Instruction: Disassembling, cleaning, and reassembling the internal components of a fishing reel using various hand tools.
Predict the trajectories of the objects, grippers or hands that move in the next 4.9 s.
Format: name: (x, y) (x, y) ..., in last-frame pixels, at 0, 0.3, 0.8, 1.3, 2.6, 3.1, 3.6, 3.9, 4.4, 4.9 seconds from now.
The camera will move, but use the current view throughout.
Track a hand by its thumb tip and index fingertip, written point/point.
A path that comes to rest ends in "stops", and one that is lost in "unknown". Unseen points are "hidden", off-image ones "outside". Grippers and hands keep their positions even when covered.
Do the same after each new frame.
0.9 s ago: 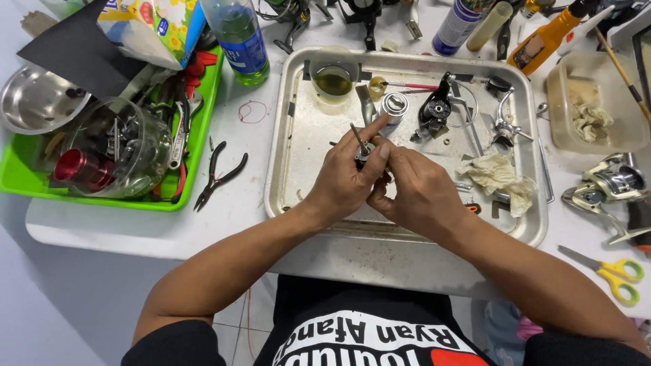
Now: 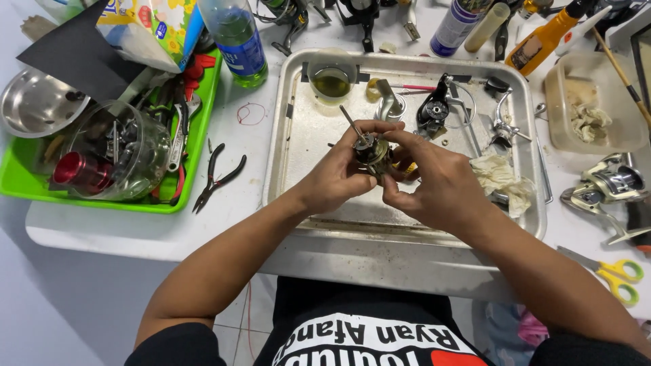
silver fishing reel body: (374, 156) (374, 158) (378, 177) (379, 183) (384, 186) (336, 114) (330, 112) (333, 118) (341, 129) (361, 150)
black and orange screwdriver: (461, 212) (461, 212) (461, 212) (461, 212) (461, 212) (461, 212) (441, 218) (438, 219) (421, 193) (423, 177)
left hand: (379, 182)/(400, 123) (373, 186)/(398, 135) (369, 197)/(398, 142) (369, 201)/(389, 159) (373, 208)/(391, 172) (338, 140)/(339, 98) (328, 137)/(333, 96) (331, 146)/(336, 103) (345, 155)/(345, 116) (366, 178)/(379, 138)
right hand: (385, 175)/(387, 138) (384, 180)/(387, 141) (392, 195)/(395, 158) (389, 200)/(391, 171) (400, 206)/(392, 172) (434, 190)/(436, 186) (447, 215)/(449, 208) (445, 218)/(449, 219) (421, 207)/(421, 199) (415, 179)/(403, 171)

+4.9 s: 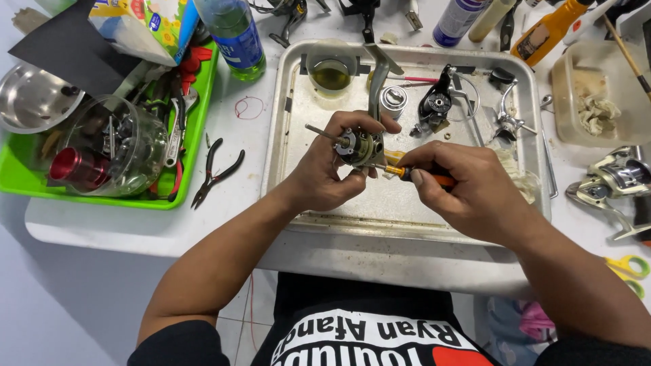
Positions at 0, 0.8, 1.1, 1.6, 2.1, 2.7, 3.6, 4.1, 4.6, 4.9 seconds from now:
black and orange screwdriver: (419, 176) (418, 177) (416, 178) (422, 172) (421, 169) (422, 167) (428, 169) (422, 173) (444, 153) (439, 154)
right hand: (415, 174)/(403, 166) (404, 184)/(406, 157) (434, 168)/(419, 150) (417, 182)/(430, 148) (430, 164)/(429, 142) (429, 164)/(430, 139) (430, 163)/(436, 155) (429, 176)/(431, 150) (454, 145)/(457, 140) (445, 146)/(450, 141)

